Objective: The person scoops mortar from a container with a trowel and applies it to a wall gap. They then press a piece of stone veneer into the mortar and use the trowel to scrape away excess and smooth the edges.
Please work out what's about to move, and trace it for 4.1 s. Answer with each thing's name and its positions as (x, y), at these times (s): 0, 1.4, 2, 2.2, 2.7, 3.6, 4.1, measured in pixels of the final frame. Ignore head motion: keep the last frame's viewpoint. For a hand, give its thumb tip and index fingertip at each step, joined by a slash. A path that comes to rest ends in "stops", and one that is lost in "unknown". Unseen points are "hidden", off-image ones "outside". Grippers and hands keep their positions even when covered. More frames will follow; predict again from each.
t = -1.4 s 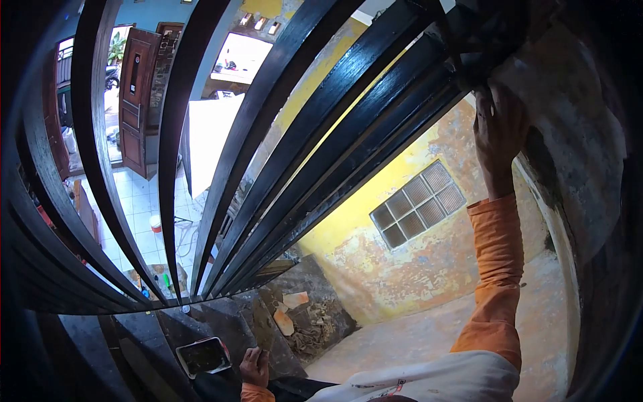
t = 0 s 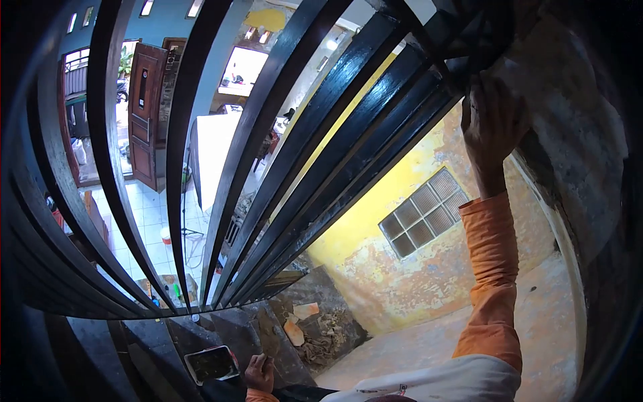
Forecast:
pointed metal trowel: (268, 340) (318, 305) (471, 157) (463, 146) (467, 141) (470, 132) (472, 131)
left hand: (271, 361)/(267, 358) (329, 336)/(331, 327) (409, 129)/(444, 102) (431, 97)/(462, 82) (443, 82)/(471, 76) (447, 86)/(458, 76) (453, 85)/(459, 79)
right hand: (471, 94)/(474, 76) (339, 350)/(335, 324) (456, 194)/(433, 179) (451, 171)/(421, 159) (446, 166)/(421, 155) (448, 155)/(424, 147) (452, 163)/(423, 148)

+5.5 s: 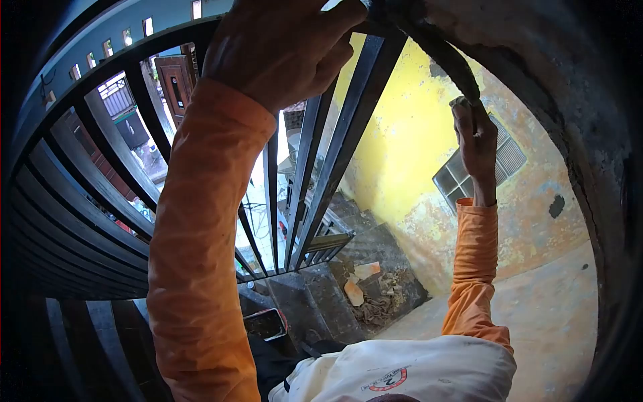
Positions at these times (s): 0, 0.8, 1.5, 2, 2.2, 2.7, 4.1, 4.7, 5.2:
pointed metal trowel: (457, 68) (462, 92) (468, 117) (432, 87) (456, 114) (414, 72) (440, 70) (431, 81) (435, 63)
left hand: (333, 34)/(351, 10) (338, 35)/(349, 12) (344, 34)/(356, 7) (346, 42)/(359, 9) (349, 35)/(360, 4) (350, 26)/(360, 8) (322, 18)/(358, 3) (331, 23)/(359, 1) (326, 18)/outside
right hand: (458, 107)/(455, 113) (460, 126)/(460, 139) (449, 152)/(433, 149) (409, 133)/(378, 143) (401, 155)/(362, 156) (389, 123)/(344, 126) (446, 97)/(442, 89) (445, 107)/(445, 92) (446, 93)/(442, 76)

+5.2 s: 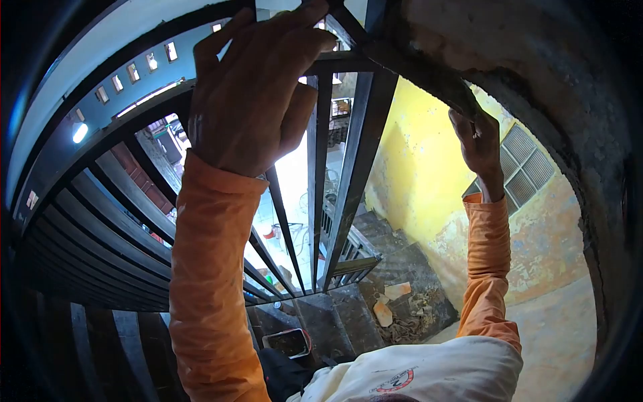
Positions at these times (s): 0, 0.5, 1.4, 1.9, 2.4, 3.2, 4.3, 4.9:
pointed metal trowel: (442, 85) (478, 99) (477, 106) (446, 160) (414, 99) (431, 122) (337, 324) (294, 358)
left hand: (297, 68)/(325, 38) (281, 66)/(293, 34) (280, 73)/(283, 43) (288, 76)/(327, 37) (238, 109)/(239, 69) (213, 125)/(210, 85) (204, 117)/(201, 80) (227, 358)/(221, 345)
right hand: (455, 119)/(452, 99) (471, 126)/(470, 127) (477, 136)/(478, 151) (437, 196)/(414, 203) (391, 152)/(348, 173) (396, 176)/(350, 195) (327, 358)/(334, 363) (314, 366)/(319, 358)

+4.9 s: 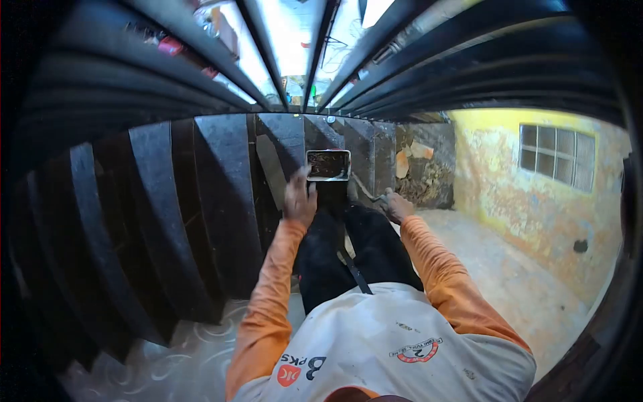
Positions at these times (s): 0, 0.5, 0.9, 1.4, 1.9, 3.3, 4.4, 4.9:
pointed metal trowel: (362, 189) (329, 170) (328, 168) (323, 169) (347, 169) (380, 203) (354, 179) (341, 171)
left hand: (315, 183)/(312, 166) (319, 191)/(310, 188) (317, 182)/(310, 182) (315, 183)/(312, 182) (346, 196)/(338, 186) (362, 243)/(369, 236) (320, 239)/(333, 211) (321, 229)/(327, 212)
right hand: (382, 204)/(387, 197) (343, 171)/(341, 166) (339, 168)/(335, 163) (334, 166)/(330, 162) (364, 178)/(361, 170) (602, 183)/(608, 173) unknown

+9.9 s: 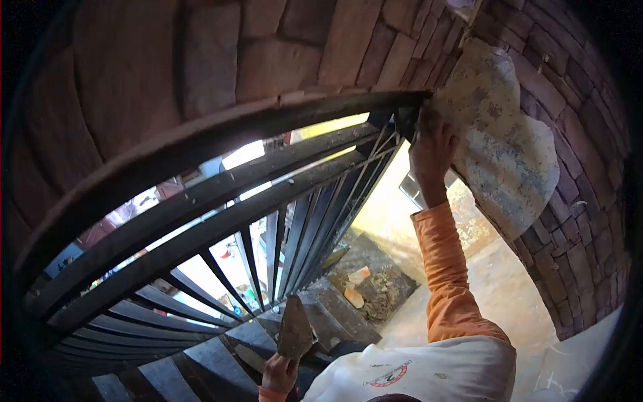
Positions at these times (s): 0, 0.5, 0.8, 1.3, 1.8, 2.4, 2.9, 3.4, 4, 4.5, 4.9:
pointed metal trowel: (294, 335) (297, 339) (251, 368) (291, 365) (311, 331) (307, 337) (312, 332) (319, 325) (330, 319) (338, 326) (319, 336)
left hand: (296, 360)/(296, 356) (298, 363)/(297, 356) (270, 372)/(268, 368) (296, 356)/(295, 352) (321, 339)/(318, 343) (311, 343)/(311, 346) (310, 345)/(311, 346) (333, 324)/(325, 326) (342, 330)/(336, 324) (341, 342)/(338, 338) (323, 348)/(317, 344)
right hand: (423, 129)/(428, 106) (414, 150)/(408, 129) (343, 285)/(340, 283) (316, 342)/(313, 341) (319, 322)/(317, 317) (304, 328)/(302, 326) (315, 321)/(315, 316) (328, 318)/(333, 320) (341, 314)/(331, 303) (347, 296)/(337, 289) (410, 209)/(411, 195)

